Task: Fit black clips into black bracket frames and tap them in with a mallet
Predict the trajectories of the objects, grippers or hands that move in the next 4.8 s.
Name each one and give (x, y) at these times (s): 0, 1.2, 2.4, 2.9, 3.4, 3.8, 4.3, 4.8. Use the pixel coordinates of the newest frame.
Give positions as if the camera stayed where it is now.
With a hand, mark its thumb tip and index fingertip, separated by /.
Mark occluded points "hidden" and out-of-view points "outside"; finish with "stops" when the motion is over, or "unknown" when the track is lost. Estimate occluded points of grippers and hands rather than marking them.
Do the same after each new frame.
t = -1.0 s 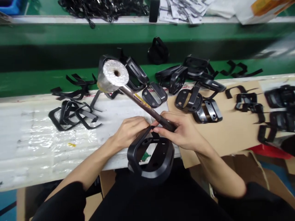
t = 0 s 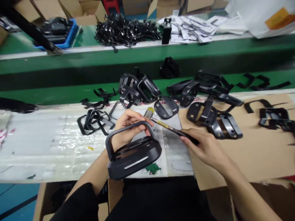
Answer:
mallet with yellow tip: (170, 128) (149, 123) stops
black bracket frame: (134, 153) (153, 142) (188, 218) (194, 209) (183, 152) (178, 141) (176, 137) (193, 188)
left hand: (145, 127)/(142, 121) (157, 131)/(159, 127) outside (190, 214)/outside (161, 124)/(167, 144) (156, 126)/(165, 140) (173, 168)/(167, 158) (186, 195)/(174, 206)
right hand: (181, 135)/(179, 134) (161, 132)/(165, 135) outside outside/(188, 210) (176, 170)/(172, 128) (173, 146)/(170, 116) (181, 126)/(167, 114) (189, 210)/(176, 177)

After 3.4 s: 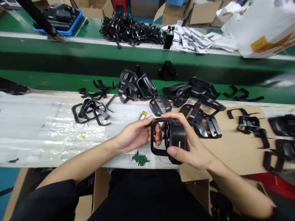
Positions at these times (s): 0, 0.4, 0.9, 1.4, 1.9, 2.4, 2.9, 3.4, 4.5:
black bracket frame: (171, 139) (168, 131) (166, 129) (175, 169) (171, 177) (165, 124) (163, 121) (163, 119) outside
left hand: (155, 115)/(158, 133) (150, 117)/(156, 131) (161, 156)/(157, 147) (169, 171)/(158, 183) (170, 184)/(162, 195) (156, 113)/(159, 120) (151, 132)/(152, 130) (146, 123)/(153, 122) (151, 122)/(149, 119)
right hand: (163, 152)/(163, 118) (163, 133)/(163, 110) (172, 119)/(161, 110) (170, 189)/(162, 160) (170, 195)/(166, 175) (164, 118)/(162, 107) (173, 105)/(159, 105) (174, 123)/(169, 99) (228, 198)/(227, 206)

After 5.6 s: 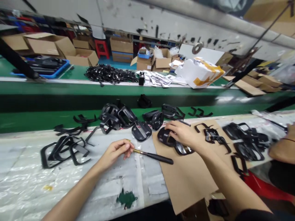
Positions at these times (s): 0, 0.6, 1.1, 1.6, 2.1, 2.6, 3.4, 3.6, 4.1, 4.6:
black bracket frame: (167, 136) (119, 137) (57, 119) (106, 124) (117, 130) (125, 135) (121, 146) (128, 149) (127, 147) (131, 146)
black U-shaped clip: hidden hidden (75, 158) (137, 131) hidden hidden (109, 142) (112, 146) (112, 144) (116, 144)
left hand: (130, 143)/(133, 147) (92, 136)/(116, 127) (3, 123)/(58, 113) (75, 126)/(104, 122) (98, 131)/(116, 127) unknown
right hand: (172, 131)/(164, 129) (120, 130)/(120, 129) (80, 163)/(81, 163) (137, 128)/(136, 131) (122, 142)/(116, 141) (125, 148)/(118, 146) (121, 134)/(118, 131) (120, 134)/(121, 132) (121, 135)/(119, 131) (120, 134)/(122, 127)

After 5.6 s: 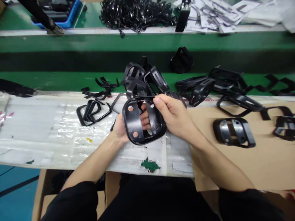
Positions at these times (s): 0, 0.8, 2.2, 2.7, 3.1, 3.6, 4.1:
black bracket frame: (144, 120) (144, 125) (150, 121) (155, 115) (151, 117) (154, 121) (156, 122)
left hand: (137, 103)/(140, 110) (131, 97)/(133, 116) (136, 102)/(140, 109) (139, 99)/(146, 107) (135, 97)/(136, 112) (133, 101)/(138, 118) (139, 105)/(142, 121)
right hand: (154, 97)/(154, 110) (152, 102)/(148, 107) (156, 101)/(150, 102) unknown

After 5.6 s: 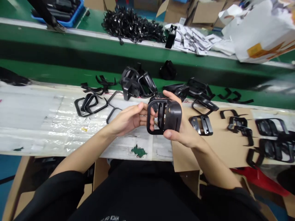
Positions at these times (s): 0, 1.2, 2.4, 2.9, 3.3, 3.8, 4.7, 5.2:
mallet with yellow tip: (157, 121) (157, 121) (153, 122) (152, 131) (154, 133) (155, 135) (150, 138) (153, 134)
black bracket frame: (166, 117) (152, 125) (134, 108) (141, 115) (142, 115) (138, 116) stops
black U-shaped clip: (151, 117) (142, 123) (126, 105) (134, 116) hidden hidden hidden hidden
left hand: (146, 102)/(155, 116) (146, 108)/(139, 121) (129, 96)/(125, 107) (141, 107)/(132, 117) (142, 108)/(133, 119) (139, 109)/(131, 119) (138, 110)/(131, 120) (136, 106)/(130, 117)
right hand: (161, 135)/(163, 94) (147, 136)/(152, 109) (159, 127)/(159, 126) (156, 138)/(153, 141) (157, 139)/(153, 141) (160, 142)/(158, 149) (153, 146)/(154, 155) (155, 144)/(157, 153)

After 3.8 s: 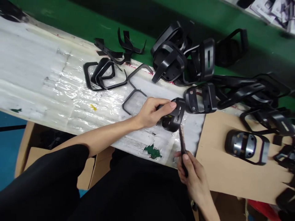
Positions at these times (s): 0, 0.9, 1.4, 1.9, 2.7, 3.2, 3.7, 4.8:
mallet with yellow tip: (183, 142) (175, 143) (181, 140) (227, 112) (218, 121) hidden hidden (186, 143)
black bracket frame: (174, 115) (172, 118) (173, 116) (167, 127) (177, 101) (178, 115) (182, 114) (179, 113)
black U-shaped clip: hidden hidden hidden hidden (166, 104) (169, 113) hidden hidden
left hand: (181, 105)/(159, 114) (179, 106)/(160, 116) (179, 99)/(158, 110) (182, 89)/(155, 107) (173, 95)/(155, 109) (179, 106)/(160, 113) (186, 106)/(165, 115) (187, 103)/(165, 116)
right hand: (186, 154)/(177, 156) (175, 154)/(171, 162) (179, 154)/(175, 162) (191, 139)/(190, 126) (214, 139)/(197, 131) unknown

